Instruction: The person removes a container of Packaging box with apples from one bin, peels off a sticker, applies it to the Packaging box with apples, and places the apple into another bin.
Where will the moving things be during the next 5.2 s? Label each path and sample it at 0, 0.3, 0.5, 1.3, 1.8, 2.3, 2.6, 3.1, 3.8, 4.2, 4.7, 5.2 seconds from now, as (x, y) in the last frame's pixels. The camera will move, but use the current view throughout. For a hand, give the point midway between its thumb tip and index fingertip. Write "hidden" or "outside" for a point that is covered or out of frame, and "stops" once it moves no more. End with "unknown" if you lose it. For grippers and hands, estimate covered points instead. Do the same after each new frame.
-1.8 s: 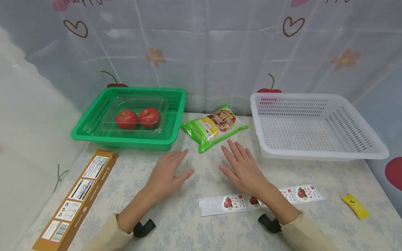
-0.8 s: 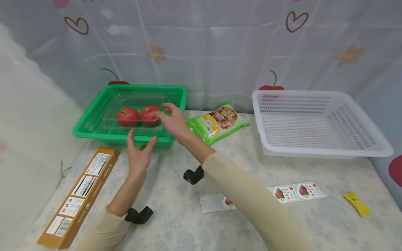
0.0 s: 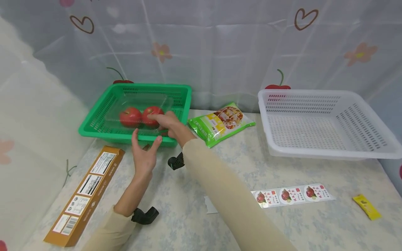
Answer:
clear plastic box with two apples: (139, 113) (139, 113) (138, 113) (144, 100) (186, 106) (217, 137) (225, 148) (227, 153) (228, 157) (230, 161) stops
right hand: (157, 116) (158, 116) (156, 116) (169, 103) (217, 113) (252, 147) (260, 161) (260, 165) (263, 167) (262, 169) (262, 165) (268, 160)

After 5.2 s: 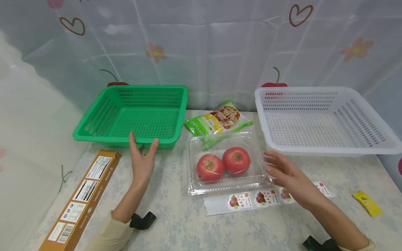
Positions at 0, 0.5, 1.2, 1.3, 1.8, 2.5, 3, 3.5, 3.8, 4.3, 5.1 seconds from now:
white fruit sticker: (239, 201) (239, 201) (239, 201) (239, 201) (232, 203) (234, 202) (235, 203) (238, 206) (246, 207) (253, 208) (260, 210)
left hand: (144, 135) (155, 145) (224, 210) (226, 210) (222, 205) stops
right hand: (267, 160) (272, 182) (238, 203) (235, 203) (229, 203) (231, 203) (235, 203) (242, 206) (251, 206) (258, 206) (260, 203)

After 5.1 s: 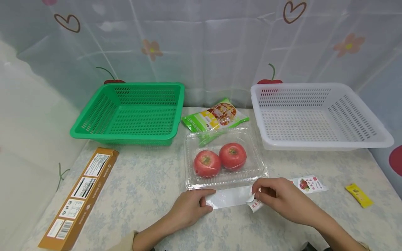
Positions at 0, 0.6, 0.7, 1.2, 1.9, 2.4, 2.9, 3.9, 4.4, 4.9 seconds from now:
white fruit sticker: (254, 203) (244, 170) (243, 168) (228, 154) (221, 156) stops
left hand: (216, 201) (216, 208) (215, 208) (198, 170) stops
right hand: (256, 197) (249, 168) (247, 165) (232, 152) (223, 153) (224, 151) (222, 157) (224, 153) (218, 155) (224, 154)

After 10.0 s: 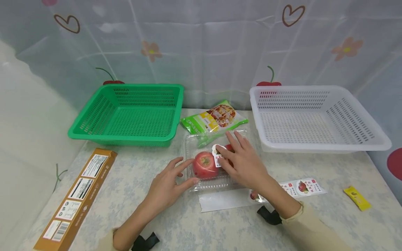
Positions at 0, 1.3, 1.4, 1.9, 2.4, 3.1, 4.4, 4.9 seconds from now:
clear plastic box with two apples: (222, 159) (222, 159) (223, 158) (223, 159) (222, 158) (226, 147) (301, 105) (303, 119)
white fruit sticker: (218, 155) (220, 154) (220, 154) (220, 155) (219, 154) (223, 142) (304, 95) (307, 110)
left hand: (198, 170) (194, 163) (193, 161) (191, 159) (190, 160) (189, 152) (274, 100) (286, 110)
right hand: (221, 153) (324, 136) (324, 136) (323, 136) stops

